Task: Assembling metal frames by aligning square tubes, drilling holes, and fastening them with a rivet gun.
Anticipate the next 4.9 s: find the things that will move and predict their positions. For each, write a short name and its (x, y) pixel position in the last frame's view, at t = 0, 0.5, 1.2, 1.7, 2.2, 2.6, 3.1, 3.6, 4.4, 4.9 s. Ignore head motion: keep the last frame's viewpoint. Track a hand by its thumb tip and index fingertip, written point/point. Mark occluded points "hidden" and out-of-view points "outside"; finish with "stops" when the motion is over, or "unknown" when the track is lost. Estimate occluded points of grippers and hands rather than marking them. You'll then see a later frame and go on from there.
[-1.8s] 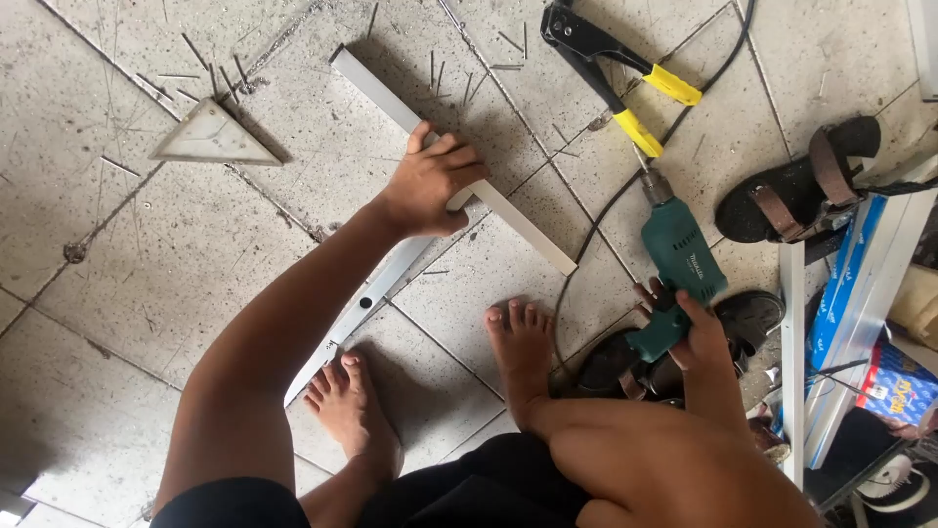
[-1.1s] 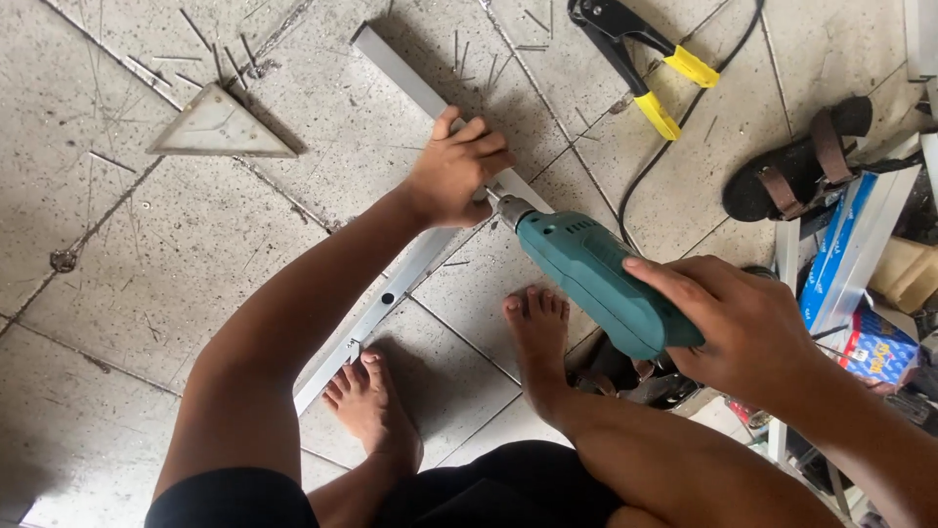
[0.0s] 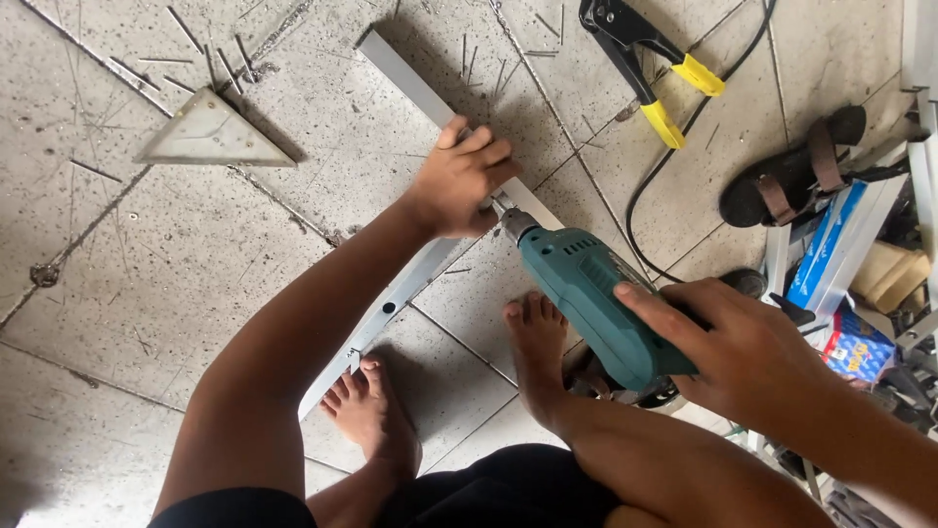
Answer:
teal electric drill: (594, 298) (583, 298) (550, 324) (546, 322) (546, 320) (542, 316) (615, 355) (661, 287) (781, 313) (781, 313)
black rivet gun with yellow grips: (645, 62) (645, 62) (645, 62) (645, 62) (645, 62) (645, 62) (645, 62) (645, 62) (539, 254) (549, 326)
aluminium tube frame with crossbars: (388, 307) (382, 307) (393, 310) (394, 313) (393, 316) (396, 318) (391, 328) (340, 378) stops
left hand: (491, 215)/(513, 172) (493, 216)/(509, 170) (491, 229)/(515, 174) (487, 230)/(515, 175) (485, 233)/(511, 179) (492, 234)/(514, 181) (487, 236)/(504, 190) (532, 303)/(527, 257) (517, 187)/(443, 189) (522, 331)/(493, 308)
right hand: (683, 370)/(625, 287) (673, 366)/(609, 282) (577, 413)/(541, 329) (576, 395)/(533, 326) (571, 381)/(529, 321) (601, 350)/(526, 318) (694, 389)/(607, 335) (659, 309)/(649, 293) (541, 273)/(533, 272) unknown

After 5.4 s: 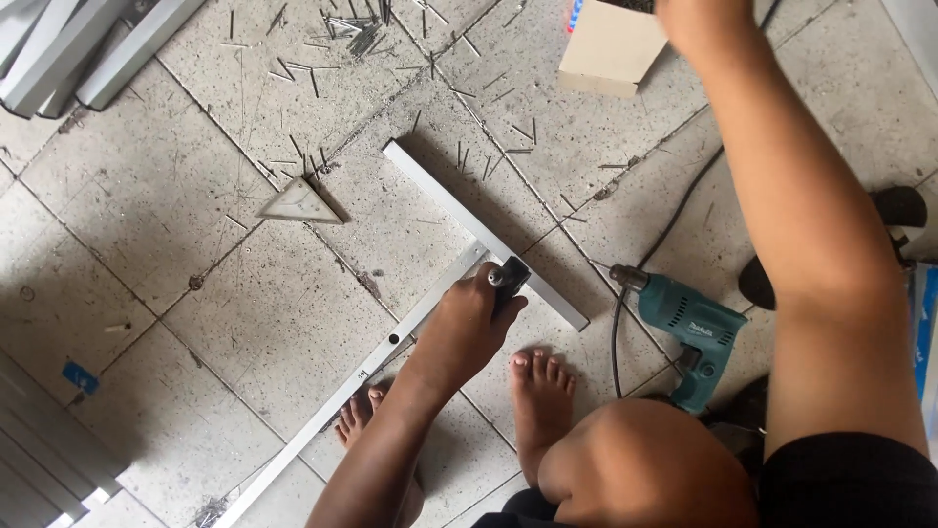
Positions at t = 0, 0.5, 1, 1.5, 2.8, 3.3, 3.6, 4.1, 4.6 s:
black rivet gun with yellow grips: (507, 280) (515, 297) (502, 281) (503, 326) (489, 287) (490, 276) (507, 267) (493, 280) (500, 285)
aluminium tube frame with crossbars: (393, 339) (393, 339) (393, 339) (393, 339) (406, 285) (396, 292) (347, 321) stops
left hand: (521, 302)/(501, 284) (525, 317)/(505, 300) (510, 300)/(493, 284) (540, 348)/(541, 338) (483, 238)/(485, 206) (491, 234)/(486, 210) (470, 295)/(444, 241) (438, 237)/(497, 246) (447, 240)/(504, 252)
right hand: (615, 4)/(606, 0) (521, 280)/(490, 270) (518, 320)/(517, 245) (569, 376)/(577, 306) (517, 323)/(538, 298) (522, 308)/(556, 299) (528, 299)/(558, 296) (540, 349)/(564, 306) (555, 356)/(578, 314)

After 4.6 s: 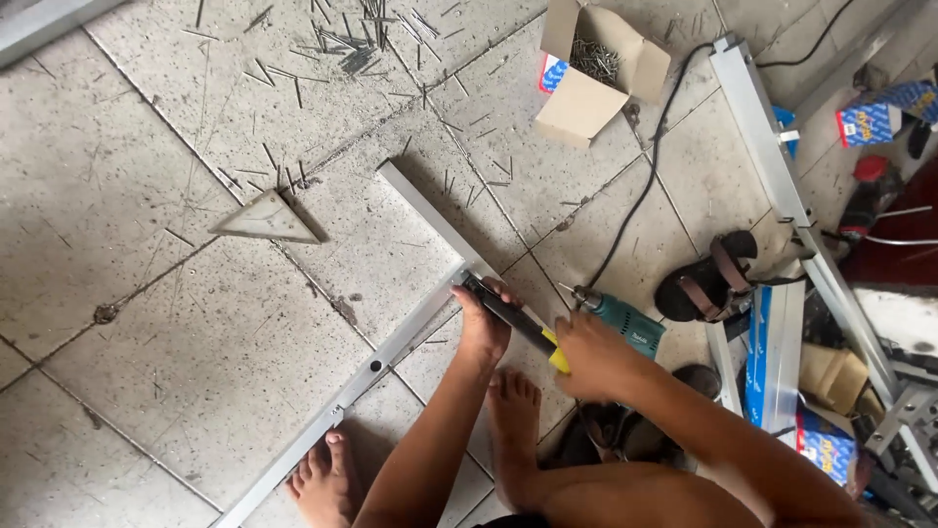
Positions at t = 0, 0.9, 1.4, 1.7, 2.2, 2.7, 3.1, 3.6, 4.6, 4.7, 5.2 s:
black rivet gun with yellow grips: (511, 315) (531, 312) (537, 312) (565, 309) (631, 218) (624, 294) stops
aluminium tube frame with crossbars: (375, 365) (375, 365) (375, 365) (375, 365) (375, 365) (287, 511) outside hidden hidden hidden hidden
left hand: (444, 289)/(496, 291) (436, 289)/(488, 284) (433, 295)/(487, 292) (442, 274)/(500, 276) outside/(354, 476) outside outside unknown
right hand: (561, 374)/(567, 333) (567, 362)/(584, 350) (543, 347)/(553, 332) (558, 343)/(560, 327) (631, 255)/(652, 260) (468, 319)/(467, 280) (461, 281)/(449, 274) (153, 521)/outside unknown

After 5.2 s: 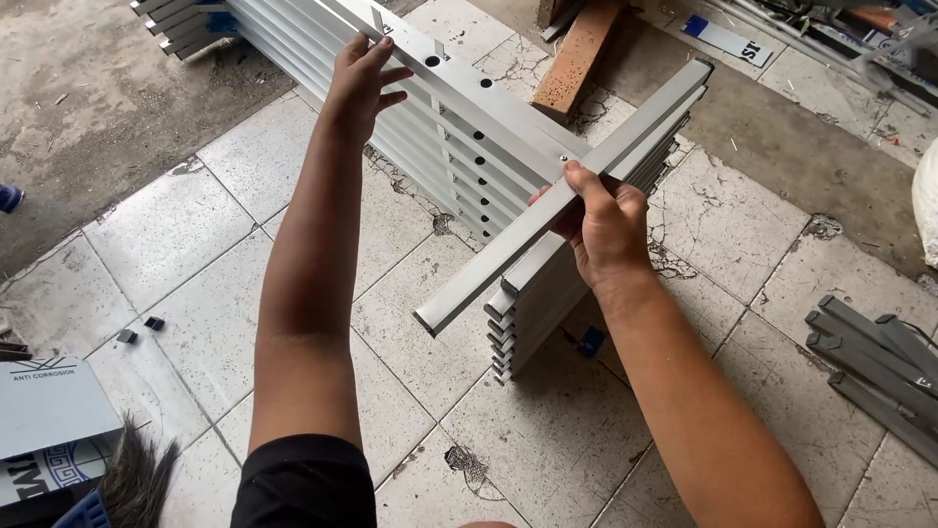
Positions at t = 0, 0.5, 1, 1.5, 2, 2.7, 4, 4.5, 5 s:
aluminium tube frame with crossbars: (418, 62) (427, 56) (448, 66) (446, 60) (415, 95) stops
left hand: (387, 45)/(390, 33) (402, 59)/(377, 28) (420, 83)/(405, 34) (500, 143)/(508, 87) (469, 149)/(490, 42) outside outside outside outside
right hand: (573, 170)/(565, 179) (577, 150)/(577, 170) (593, 182)/(632, 153) (685, 403)/(690, 377) outside outside outside outside outside

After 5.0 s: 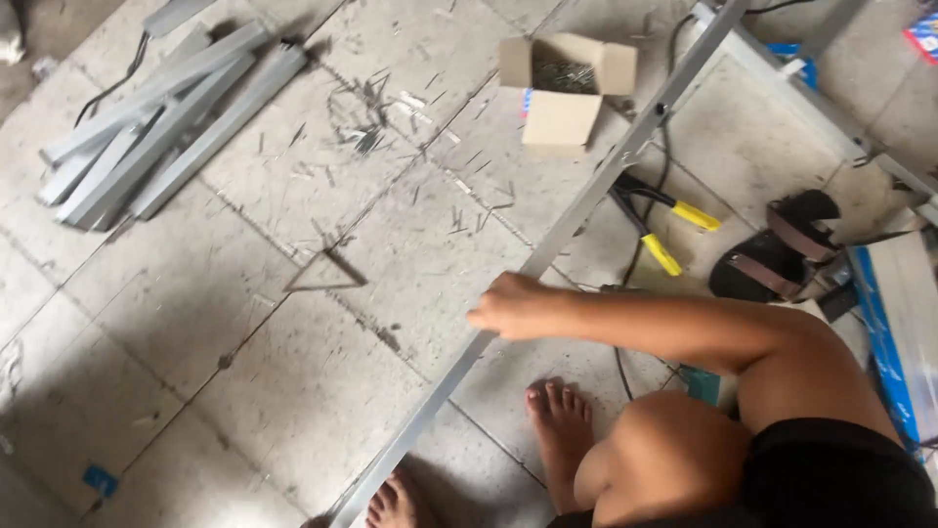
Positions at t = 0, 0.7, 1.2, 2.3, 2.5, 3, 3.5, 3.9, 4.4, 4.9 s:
aluminium tube frame with blue bracket: (542, 261) (502, 423) (503, 405) (366, 496) (366, 496) (366, 496) (366, 496) (366, 496) (398, 333) (414, 309)
short aluminium square tube: (220, 132) (220, 132) (220, 132) (220, 132) (220, 132) (245, 157) (395, 203) (462, 346) (458, 252) (464, 252)
left hand: (343, 510)/(337, 477) outside outside (234, 481)/(203, 461) (182, 281)/(156, 259) (186, 239)/(182, 228) (408, 343)/(386, 330) (369, 278)/(352, 260) (410, 337)/(400, 320) (422, 323)/(411, 304)
right hand: (501, 320)/(484, 322) (560, 359)/(537, 350) (540, 313)/(520, 310) (420, 358)/(408, 350) (424, 361)/(415, 351) (439, 319)/(432, 315) (403, 222)/(372, 285) (402, 311)/(379, 270) (438, 260)/(419, 236) (440, 251)/(424, 231)

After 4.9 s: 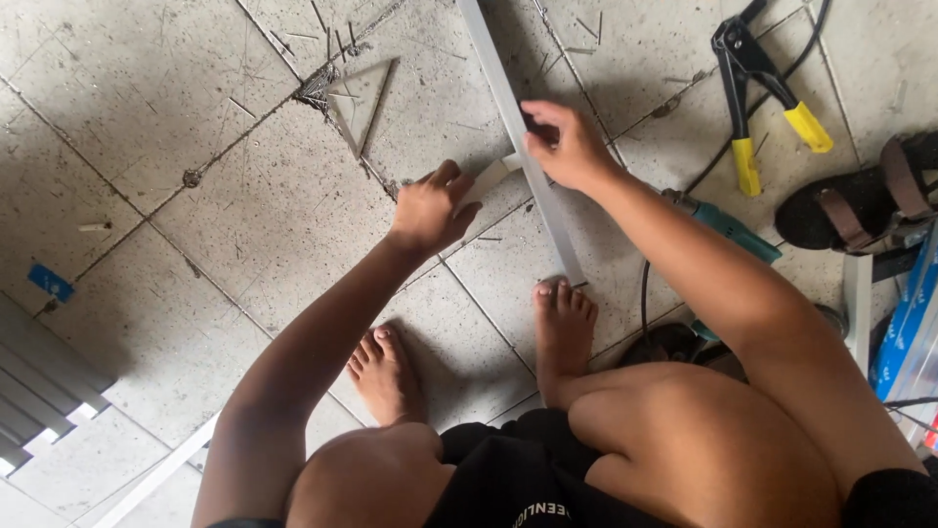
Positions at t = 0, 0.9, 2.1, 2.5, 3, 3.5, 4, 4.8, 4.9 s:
teal electric drill: (730, 233) (730, 233) (769, 196) (665, 199) (663, 206) (605, 208) (584, 200) (570, 195) (573, 195)
aluminium tube frame with blue bracket: (472, 191) (373, 290) (453, 213) (451, 209) (454, 212) (454, 213) (470, 210) (480, 201) (479, 201)
short aluminium square tube: (525, 147) (545, 108) (559, 83) (544, 61) (549, 67) (549, 70) (553, 74) stops
left hand: (474, 210)/(472, 183) (500, 193)/(493, 163) (552, 147)/(578, 93) stops
right hand: (530, 137)/(524, 104) (572, 180)/(573, 146) (760, 243)/(808, 195) (716, 248)/(710, 167) (711, 255)/(715, 181) (656, 250)/(611, 193) (644, 227)/(583, 182) (619, 216)/(559, 179) (628, 216)/(560, 179)

